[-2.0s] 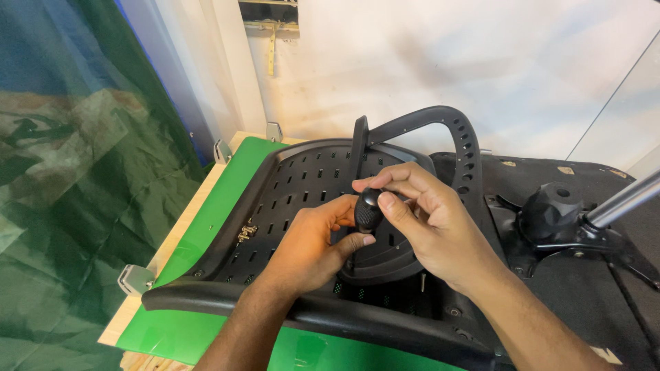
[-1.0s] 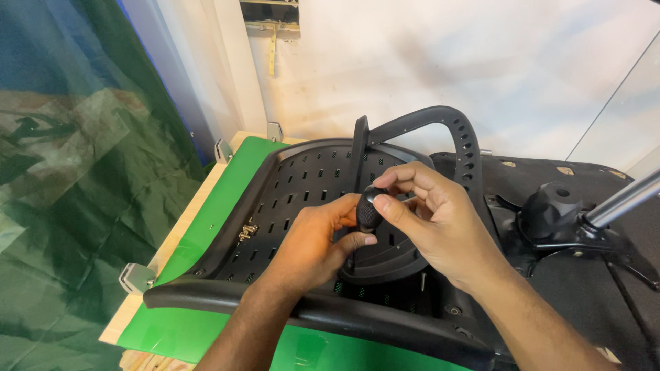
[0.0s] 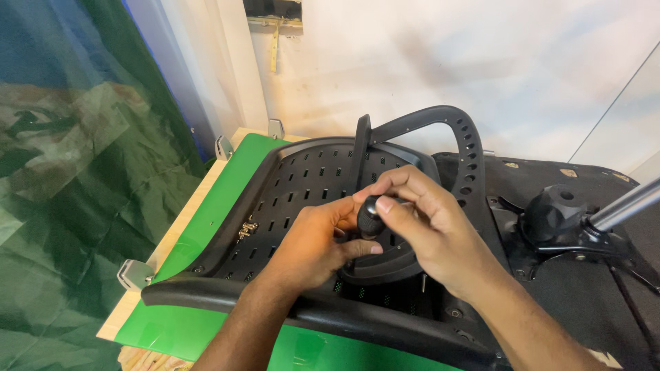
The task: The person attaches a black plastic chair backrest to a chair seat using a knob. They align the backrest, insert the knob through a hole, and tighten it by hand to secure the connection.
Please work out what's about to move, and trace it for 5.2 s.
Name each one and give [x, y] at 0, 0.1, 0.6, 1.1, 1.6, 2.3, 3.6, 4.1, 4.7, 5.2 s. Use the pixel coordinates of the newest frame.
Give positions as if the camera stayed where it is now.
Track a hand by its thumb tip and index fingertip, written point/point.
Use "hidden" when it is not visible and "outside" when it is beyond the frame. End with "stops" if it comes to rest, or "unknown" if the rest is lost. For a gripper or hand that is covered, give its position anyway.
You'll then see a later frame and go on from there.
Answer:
black-handled screwdriver: [370, 220] [370, 222] [373, 215] [370, 213] [361, 218] [358, 213] stops
left hand: [378, 251]/[376, 219] [382, 253]/[376, 218] [372, 242]/[371, 220] [381, 244]/[373, 202] [379, 248]/[366, 220] [382, 240]/[371, 213] [379, 236]/[356, 218] [372, 238]/[366, 217] [369, 243]/[357, 231] [373, 241]/[372, 214]
right hand: [381, 205]/[372, 196] [376, 210]/[367, 199] [386, 196]/[378, 185] [375, 201]/[356, 186] [359, 208]/[350, 198] [360, 204]/[354, 193] [362, 196]/[351, 188] [368, 195]/[355, 188] [365, 197]/[355, 188] [366, 197]/[361, 190]

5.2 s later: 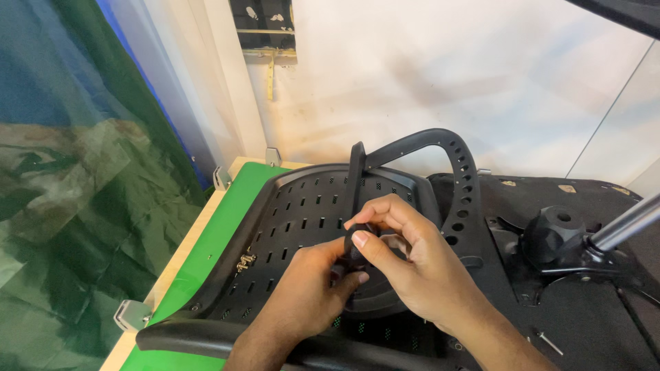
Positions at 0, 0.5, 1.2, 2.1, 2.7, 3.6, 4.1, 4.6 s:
right hand: [359, 237]/[354, 228] [359, 237]/[344, 218] [357, 242]/[346, 225] [369, 229]/[361, 215] [375, 232]/[362, 211] [368, 236]/[354, 222] [368, 236]/[359, 215] [366, 244]/[347, 228]

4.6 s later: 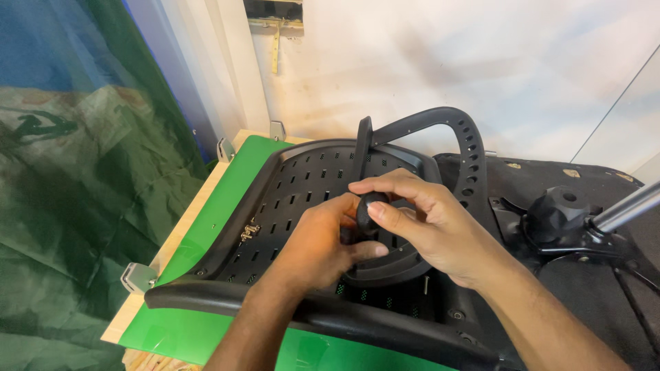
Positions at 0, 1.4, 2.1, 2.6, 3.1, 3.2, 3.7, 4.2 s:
left hand: [381, 252]/[372, 222] [376, 244]/[370, 227] [376, 245]/[375, 221] [380, 251]/[365, 225] [377, 248]/[356, 228] [375, 248]/[361, 224] [382, 245]/[363, 227] [374, 245]/[355, 230]
right hand: [374, 209]/[356, 194] [380, 195]/[373, 186] [375, 207]/[368, 197] [367, 205]/[356, 189] [361, 206]/[345, 195] [363, 207]/[350, 191] [359, 209]/[345, 202] [366, 210]/[353, 198]

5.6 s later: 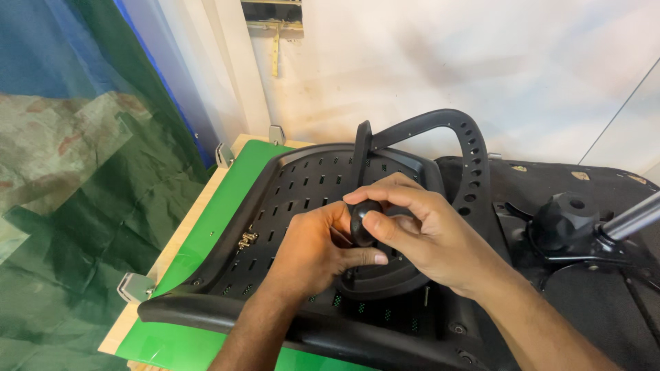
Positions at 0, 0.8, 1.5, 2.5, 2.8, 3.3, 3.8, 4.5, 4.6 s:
black-handled screwdriver: [362, 227] [395, 205] [421, 216] [387, 224] [379, 223] [368, 231] [367, 217] [357, 213] [357, 214]
black plastic support frame with curved arms and crossbar: [359, 178] [359, 178] [348, 189] [335, 183] stops
left hand: [379, 260]/[357, 241] [346, 256]/[323, 223] [320, 257]/[321, 243] [371, 255]/[377, 231] [372, 255]/[359, 246] [375, 262]/[348, 251] [366, 245]/[347, 240] [370, 240]/[342, 238] [372, 238]/[342, 237]
right hand: [370, 216]/[349, 206] [403, 207]/[400, 173] [428, 209]/[428, 179] [388, 230]/[382, 198] [383, 230]/[374, 197] [373, 224]/[359, 210] [368, 205]/[355, 189] [363, 198]/[348, 189] [359, 199]/[348, 189]

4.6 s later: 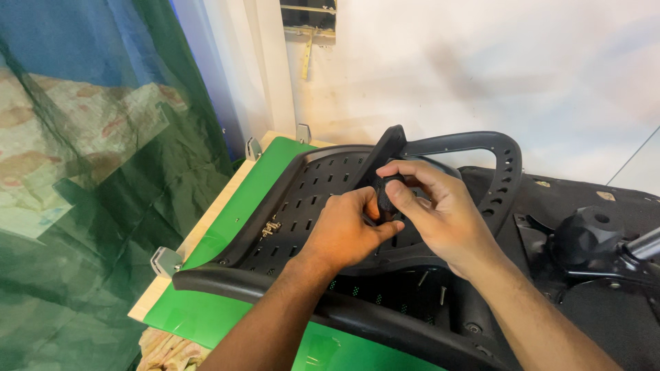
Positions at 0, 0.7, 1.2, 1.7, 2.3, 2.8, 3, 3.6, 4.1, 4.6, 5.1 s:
left hand: [399, 228]/[370, 225] [394, 230]/[401, 206] [395, 230]/[389, 213] [391, 229]/[393, 209] [397, 233]/[378, 215] [388, 229]/[383, 214] [392, 230]/[380, 216] [387, 225]/[383, 210] [395, 230]/[368, 217] [386, 226]/[377, 215] [398, 235]/[374, 213]
right hand: [392, 188]/[382, 178] [394, 188]/[382, 172] [387, 184]/[376, 179] [391, 185]/[383, 176] [384, 189]/[369, 179] [383, 185]/[373, 175] [381, 186]/[369, 178] [388, 178]/[376, 171] [382, 186]/[367, 177] [386, 184]/[376, 176] [387, 185]/[382, 172]

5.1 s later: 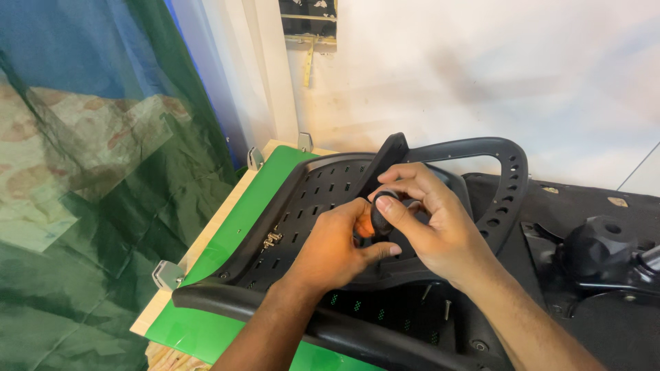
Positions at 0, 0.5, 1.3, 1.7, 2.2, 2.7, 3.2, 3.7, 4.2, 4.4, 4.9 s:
left hand: [397, 251]/[372, 228] [391, 241]/[372, 234] [389, 237]/[389, 220] [394, 242]/[374, 221] [390, 237]/[379, 218] [394, 246]/[387, 226] [403, 246]/[383, 226] [397, 236]/[387, 220] [401, 241]/[374, 220] [392, 237]/[385, 216] [397, 241]/[370, 219]
right hand: [384, 201]/[379, 187] [396, 194]/[383, 189] [393, 194]/[386, 189] [381, 200]/[369, 190] [391, 194]/[375, 185] [389, 199]/[379, 179] [383, 202]/[373, 198] [392, 191]/[381, 187] [385, 198]/[372, 189] [388, 192]/[384, 177] [379, 200]/[366, 196]

